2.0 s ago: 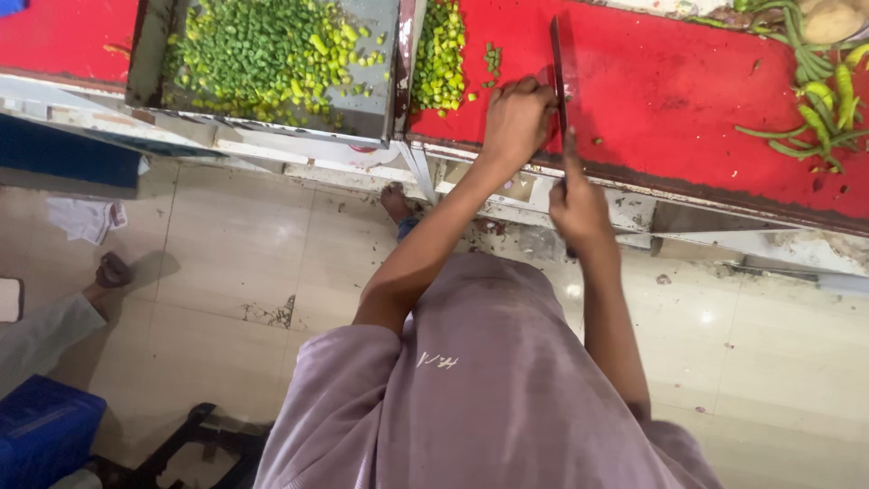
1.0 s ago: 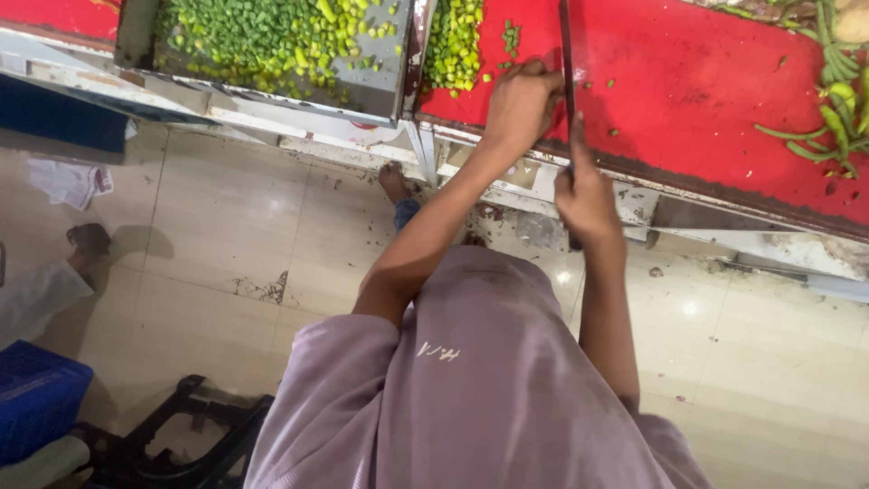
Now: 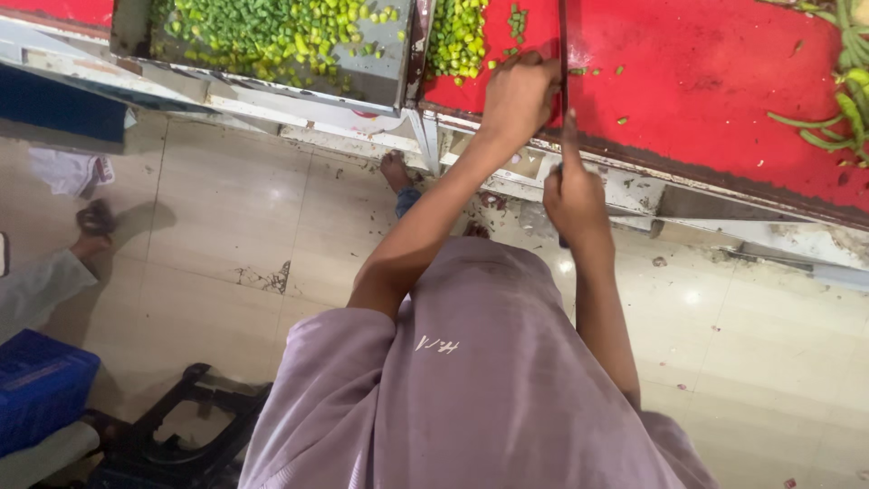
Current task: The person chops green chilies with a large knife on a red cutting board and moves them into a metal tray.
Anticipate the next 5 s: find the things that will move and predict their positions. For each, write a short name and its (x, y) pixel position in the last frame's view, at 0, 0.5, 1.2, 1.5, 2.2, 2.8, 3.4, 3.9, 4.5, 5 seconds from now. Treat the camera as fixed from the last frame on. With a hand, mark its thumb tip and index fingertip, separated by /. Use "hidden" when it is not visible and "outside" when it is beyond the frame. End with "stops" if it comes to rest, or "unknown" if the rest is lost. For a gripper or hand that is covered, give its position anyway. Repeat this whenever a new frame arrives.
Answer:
large knife with blue and yellow handle: (565, 109) (561, 115) (560, 117) (558, 103) (618, 105) (544, 101) (523, 92) (538, 104) (667, 201) (685, 227)
slender green chili: (804, 122) (804, 122) (804, 122) (804, 122) (804, 122) (804, 122) (804, 122) (804, 122) (804, 122) (640, 53)
small bunch of chopped chili pieces: (517, 23) (517, 23) (517, 23) (517, 23) (517, 23) (517, 23) (488, 33) hidden hidden hidden
left hand: (549, 87)/(556, 80) (547, 92)/(546, 84) (539, 91)/(543, 82) (543, 99)/(539, 84) (503, 232)/(475, 226) (498, 194)/(488, 184) (457, 184)/(453, 180) (453, 181)/(451, 172) (762, 109)/(767, 87) (640, 103)/(652, 81)
right hand: (557, 180)/(578, 115) (554, 185)/(575, 120) (555, 187)/(570, 122) (556, 171)/(571, 106) (603, 167)/(632, 106) (523, 149)/(542, 93) (509, 157)/(529, 101) (523, 158)/(544, 111) (618, 258)/(654, 217) (633, 274)/(679, 244)

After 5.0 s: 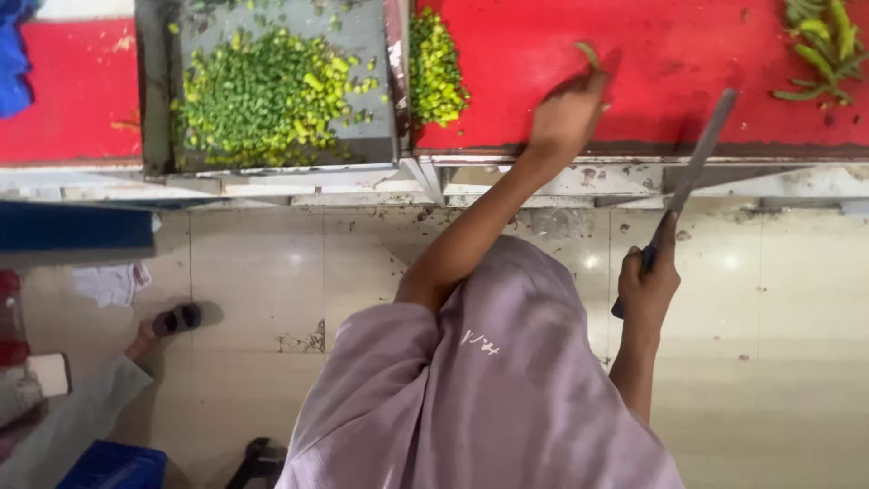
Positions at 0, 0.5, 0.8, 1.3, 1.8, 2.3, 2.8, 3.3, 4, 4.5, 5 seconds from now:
large knife with blue and yellow handle: (678, 201) (556, 158) (546, 147) (555, 176) (541, 166) (592, 153) (533, 149) (533, 139) (532, 148) (532, 139) (530, 116)
slender green chili: (589, 56) (551, 100) (534, 111) (533, 105) hidden hidden hidden hidden hidden hidden hidden
left hand: (602, 98)/(608, 76) (545, 106)/(542, 99) (533, 113)/(531, 99) (532, 107)/(528, 96) (528, 109)/(528, 99) (526, 103)/(524, 98) (517, 103)/(523, 96) (518, 108)/(520, 103) (513, 105)/(518, 99) (510, 106)/(515, 100) (505, 102)/(512, 96)
right hand: (639, 257)/(676, 219) (557, 217)/(569, 169) (544, 190)/(551, 156) (561, 215)/(557, 186) (544, 205)/(545, 176) (570, 176)/(568, 157) (525, 190)/(526, 166) (543, 165)/(528, 160) (539, 173)/(533, 188) (537, 164)/(530, 174) (538, 158)/(536, 165)

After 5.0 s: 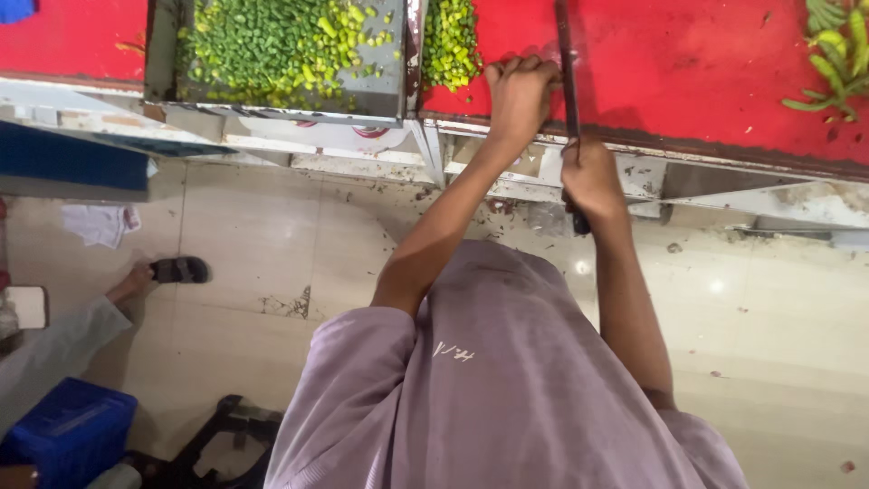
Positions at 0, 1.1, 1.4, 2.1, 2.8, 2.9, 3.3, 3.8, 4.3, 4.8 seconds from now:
large knife with blue and yellow handle: (570, 106) (562, 130) (565, 104) (559, 119) (556, 135) (556, 108) (554, 139) (553, 138) (549, 136) (544, 135)
left hand: (546, 88)/(555, 83) (540, 90)/(550, 84) (540, 100)/(553, 90) (541, 95)/(547, 87) (525, 96)/(540, 84) (531, 93)/(543, 83) (523, 95)/(539, 76) (528, 82)/(535, 79) (522, 84)/(529, 81) (522, 87)/(526, 82)
right hand: (573, 150)/(569, 158) (557, 165)/(563, 168) (563, 143)/(568, 147) (556, 161)/(559, 167) (551, 171)/(555, 174) (549, 150)/(554, 162) (549, 174)/(554, 177) (550, 174)/(553, 181) (546, 171)/(551, 173) (541, 170)/(544, 176)

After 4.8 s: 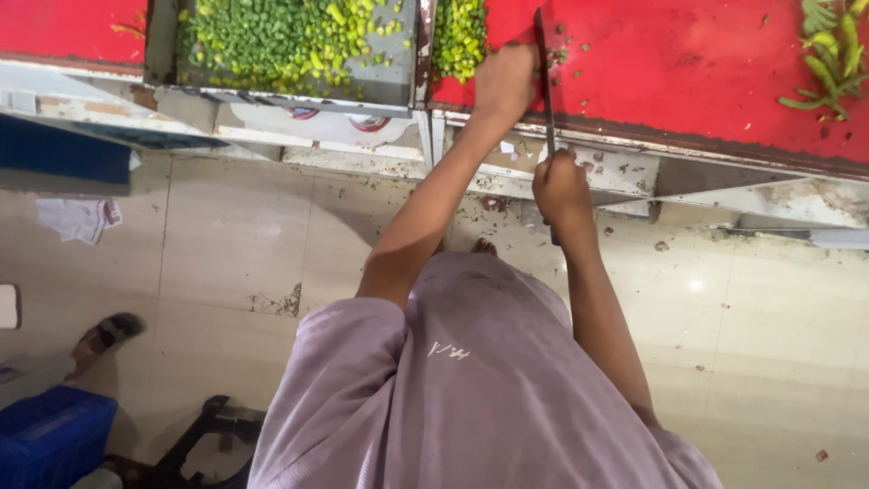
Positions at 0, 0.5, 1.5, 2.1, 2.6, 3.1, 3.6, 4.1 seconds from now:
large knife with blue and yellow handle: (549, 122) (545, 83) (594, 116) (566, 77) (576, 85) (582, 106) (638, 328) (665, 278)
left hand: (527, 73)/(531, 68) (529, 75)/(530, 62) (438, 253)/(432, 256) (508, 188)/(508, 183) (567, 213)/(563, 205) (659, 159)/(647, 162) (817, 152)/(845, 128) (621, 108)/(622, 100)
right hand: (544, 157)/(546, 164) (542, 121)/(545, 131) (572, 148)/(585, 149) (559, 113)/(554, 129) (566, 128)/(567, 143) (575, 163)/(572, 167) (630, 349)/(611, 347) (657, 303)/(637, 306)

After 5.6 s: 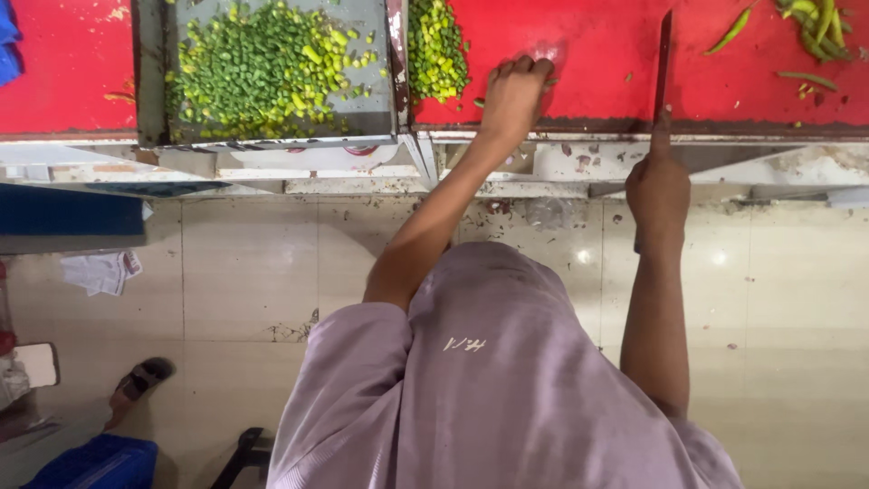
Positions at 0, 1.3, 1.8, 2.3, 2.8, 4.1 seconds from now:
large knife with blue and yellow handle: (659, 125) (574, 102) (572, 114) (569, 116) (566, 120) (557, 76)
long dark green chili: (516, 91) (525, 68) hidden hidden hidden hidden
left hand: (547, 87)/(543, 73) (554, 65)/(561, 56) (553, 59)/(559, 51) (549, 59)/(554, 47) (544, 53)/(548, 46) (534, 59)/(543, 48)
right hand: (647, 162)/(671, 104) (573, 144)/(586, 78) (572, 160)/(583, 96) (565, 155)/(573, 89) (565, 168)/(574, 102) (557, 123)/(561, 56)

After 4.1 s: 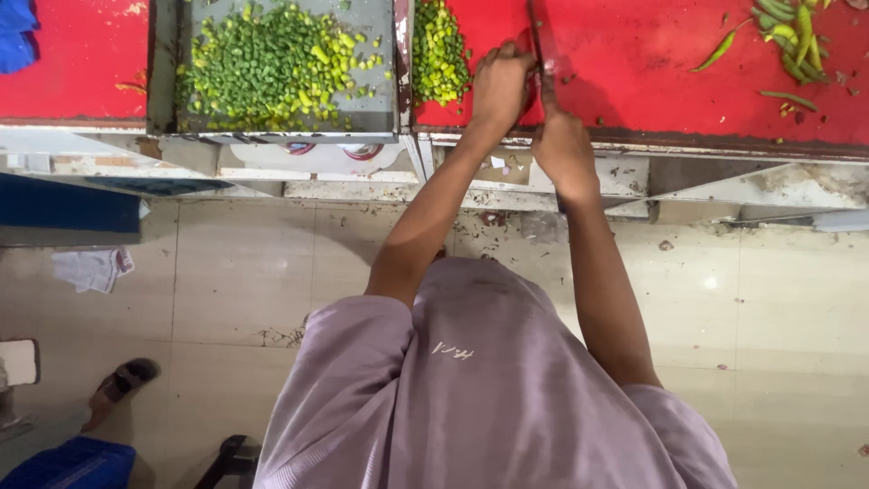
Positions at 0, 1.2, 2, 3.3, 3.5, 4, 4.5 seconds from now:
large knife with blue and yellow handle: (547, 92) (545, 142) (550, 116) (543, 117) stops
right hand: (547, 136)/(551, 74) (549, 197)/(553, 138) (552, 158)/(554, 96) (544, 152)/(548, 88) (542, 162)/(541, 99) (539, 149)/(541, 92) (541, 143)/(542, 85)

